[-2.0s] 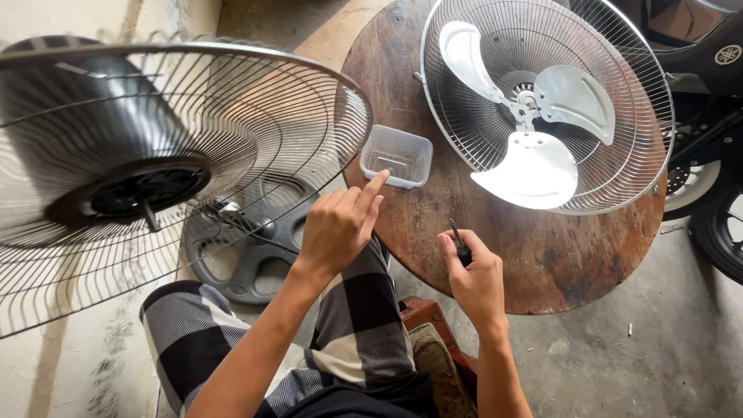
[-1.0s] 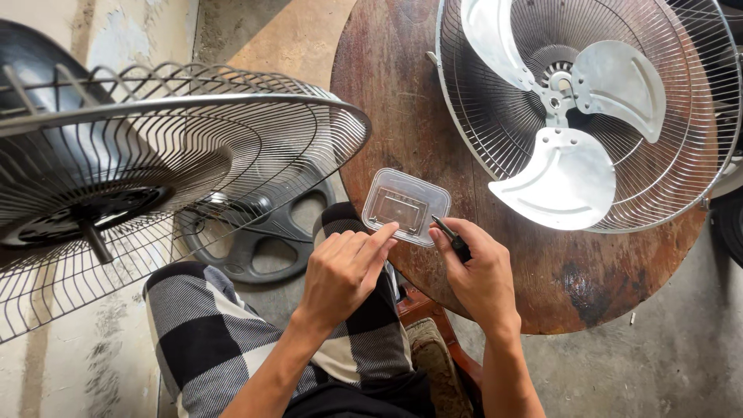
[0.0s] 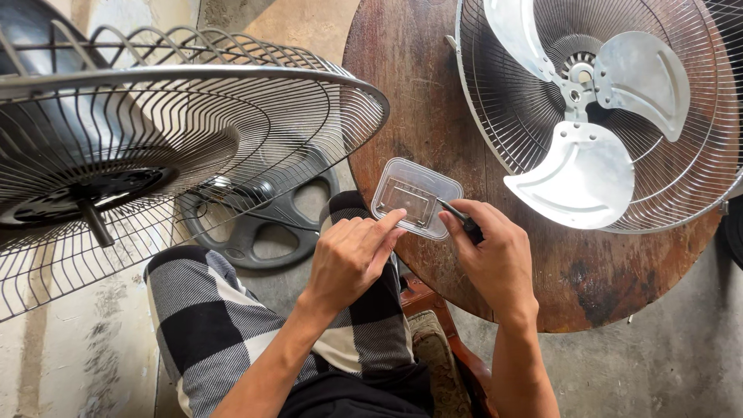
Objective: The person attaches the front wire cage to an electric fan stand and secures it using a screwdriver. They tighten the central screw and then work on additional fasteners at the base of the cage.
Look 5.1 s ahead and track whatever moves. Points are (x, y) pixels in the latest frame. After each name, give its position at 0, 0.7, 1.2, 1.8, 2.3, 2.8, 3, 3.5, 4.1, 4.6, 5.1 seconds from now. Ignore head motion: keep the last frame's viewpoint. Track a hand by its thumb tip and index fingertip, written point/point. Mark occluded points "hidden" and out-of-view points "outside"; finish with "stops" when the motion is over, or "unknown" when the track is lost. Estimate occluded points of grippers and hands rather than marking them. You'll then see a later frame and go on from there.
black-handled screwdriver: (463, 219) (492, 245) (484, 244) (494, 243) (462, 250) (406, 233) (400, 231) (396, 229) (403, 223) (406, 233) (406, 233)
clear plastic container: (417, 199) (420, 197) (422, 194) (421, 193) (405, 202) (398, 219) (396, 216) (399, 213) (401, 219) stops
left hand: (401, 236)/(401, 208) (445, 251)/(447, 224) (457, 247)/(466, 224) (435, 243)/(436, 225) (389, 240)/(382, 217) (379, 252)/(377, 237) (376, 255)/(379, 239) stops
right hand: (443, 216)/(453, 203) (484, 249)/(501, 229) (476, 251)/(489, 230) (489, 249)/(501, 234) (450, 247)/(455, 227) (420, 240)/(409, 219) (419, 235)/(400, 214) (411, 240)/(393, 219) (419, 231)/(401, 220) (421, 243)/(417, 235) (415, 241)/(402, 230)

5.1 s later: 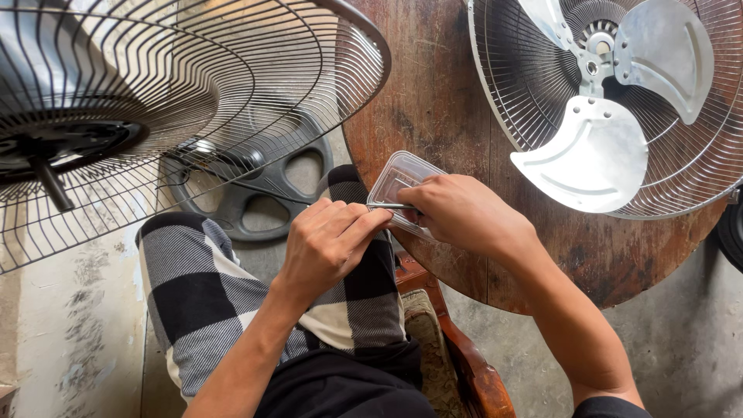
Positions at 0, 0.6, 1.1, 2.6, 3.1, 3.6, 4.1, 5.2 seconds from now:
black-handled screwdriver: (409, 208) (424, 194) (431, 210) (195, 173) (201, 161) (197, 158) (191, 177) (179, 159)
clear plastic container: (409, 192) (408, 187) (393, 178) stops
black wire fan cage: (52, 145) (52, 145) (52, 145) (47, 145) (76, 129) (43, 137) (40, 141) (33, 148)
left hand: (380, 225)/(386, 211) (377, 220)/(381, 204) (351, 229)/(332, 196) (95, 157)/(132, 169) (101, 162)/(116, 173) (52, 168)/(74, 195) (48, 168)/(57, 197) (126, 166)/(132, 157)
right hand: (417, 218)/(404, 205) (425, 207)/(429, 202) (397, 212)/(407, 219) (141, 144)/(189, 167) (153, 137)/(194, 152) (147, 139)/(191, 150) (143, 145)/(184, 164) (132, 132)/(149, 139)

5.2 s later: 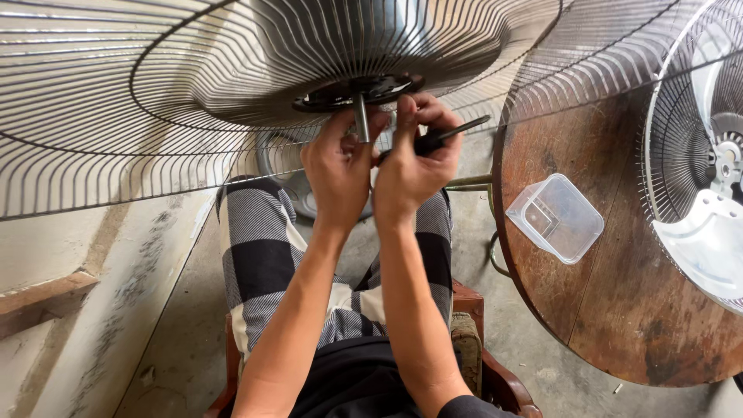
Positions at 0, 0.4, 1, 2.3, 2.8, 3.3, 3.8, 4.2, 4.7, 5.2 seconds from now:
black-handled screwdriver: (432, 139) (497, 158) (488, 265) (461, 326) (486, 334) (496, 357) (520, 375) (545, 386) (438, 298) (450, 292)
black wire fan cage: (356, 88) (377, 128) stops
left hand: (378, 127)/(374, 121) (345, 140)/(344, 136) (386, 222)/(381, 220) (379, 284)/(371, 280) (392, 278)/(386, 272) (373, 269)/(369, 264) (364, 259)/(362, 256) (372, 258)/(370, 255) (363, 269)/(356, 264) (360, 260)/(355, 255)
right hand: (407, 104)/(419, 115) (466, 135)/(478, 134) (459, 254)/(463, 245) (450, 327)/(449, 316) (474, 333)/(474, 330) (482, 354)/(483, 341) (498, 363)/(501, 348) (519, 371)/(524, 358) (427, 299)/(432, 296) (436, 287)/(442, 284)

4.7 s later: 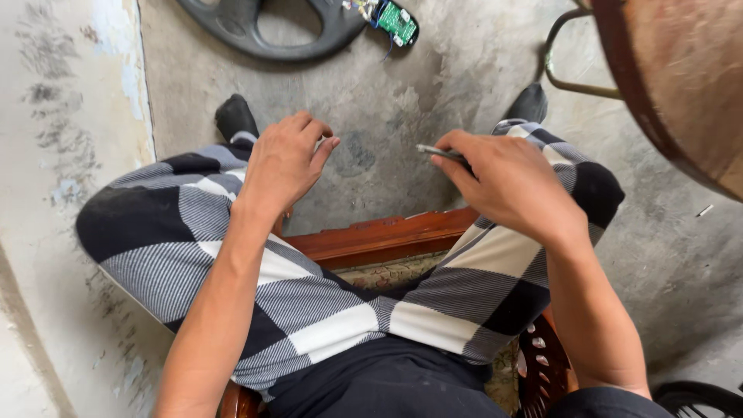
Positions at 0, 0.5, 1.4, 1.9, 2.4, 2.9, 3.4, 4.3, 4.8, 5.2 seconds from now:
black-handled screwdriver: (455, 157) (473, 142) outside (658, 49) (719, 10) outside outside outside outside outside
left hand: (338, 141)/(327, 137) (333, 129)/(324, 125) (691, 66)/outside (651, 72)/outside (655, 69)/outside (575, 84)/outside outside unknown
right hand: (438, 161)/(446, 156) (450, 140)/(459, 134) outside (645, 68)/(633, 35) (711, 24)/(710, 7) outside outside outside outside unknown

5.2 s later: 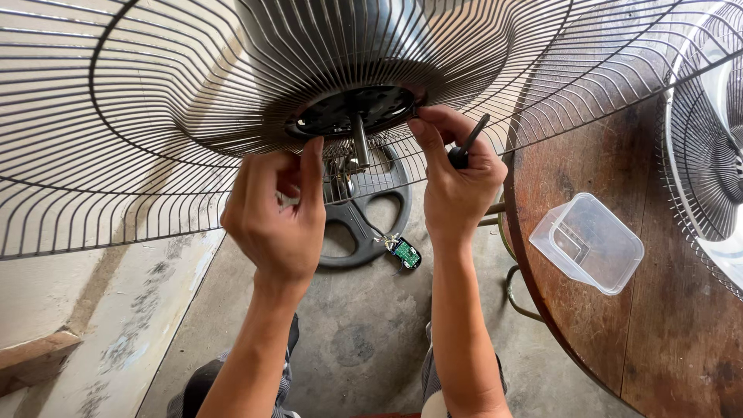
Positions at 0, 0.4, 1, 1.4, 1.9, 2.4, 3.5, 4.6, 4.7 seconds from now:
black-handled screwdriver: (462, 152) (459, 154) (458, 159) (454, 162) (433, 166) (439, 163) (452, 191) (448, 188) (448, 186)
left hand: (318, 145)/(303, 172) (306, 148)/(213, 129) (304, 144)/(174, 130) (308, 146)/(185, 136) (308, 153)/(190, 142) (306, 153)/(191, 145) (394, 196)/(395, 184) (397, 149)/(416, 139) (395, 148)/(413, 141)
right hand: (418, 124)/(426, 108) (413, 125)/(424, 115) (415, 125)/(426, 115) (419, 122)/(428, 114) (415, 125)/(424, 121) (420, 126)/(407, 125) (432, 194)/(437, 147) (448, 205)/(454, 189) (449, 206)/(454, 188)

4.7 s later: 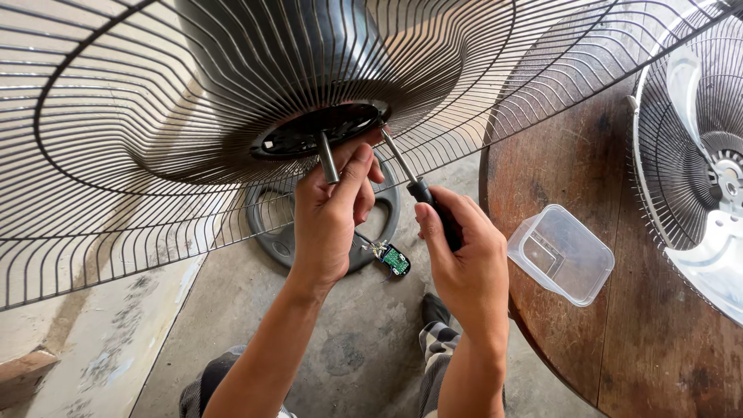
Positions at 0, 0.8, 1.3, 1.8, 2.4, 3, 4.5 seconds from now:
black-handled screwdriver: (419, 189) (410, 178) (414, 187) (404, 194) (398, 199) (404, 185) (411, 181)
black wire fan cage: (320, 127) (333, 107) (317, 127) (315, 107) (301, 107) stops
left hand: (363, 154)/(383, 146) (368, 146)/(380, 122) (346, 140)/(374, 137) (348, 137)/(382, 136) (344, 141)/(378, 138) (342, 127)/(378, 127) (339, 126)/(375, 128)
right hand: (420, 209)/(425, 191) (417, 191)/(407, 186) (431, 186)/(396, 199) (396, 199)/(398, 208) (412, 192)/(385, 212) (409, 185)/(388, 186) (405, 181)/(412, 181)

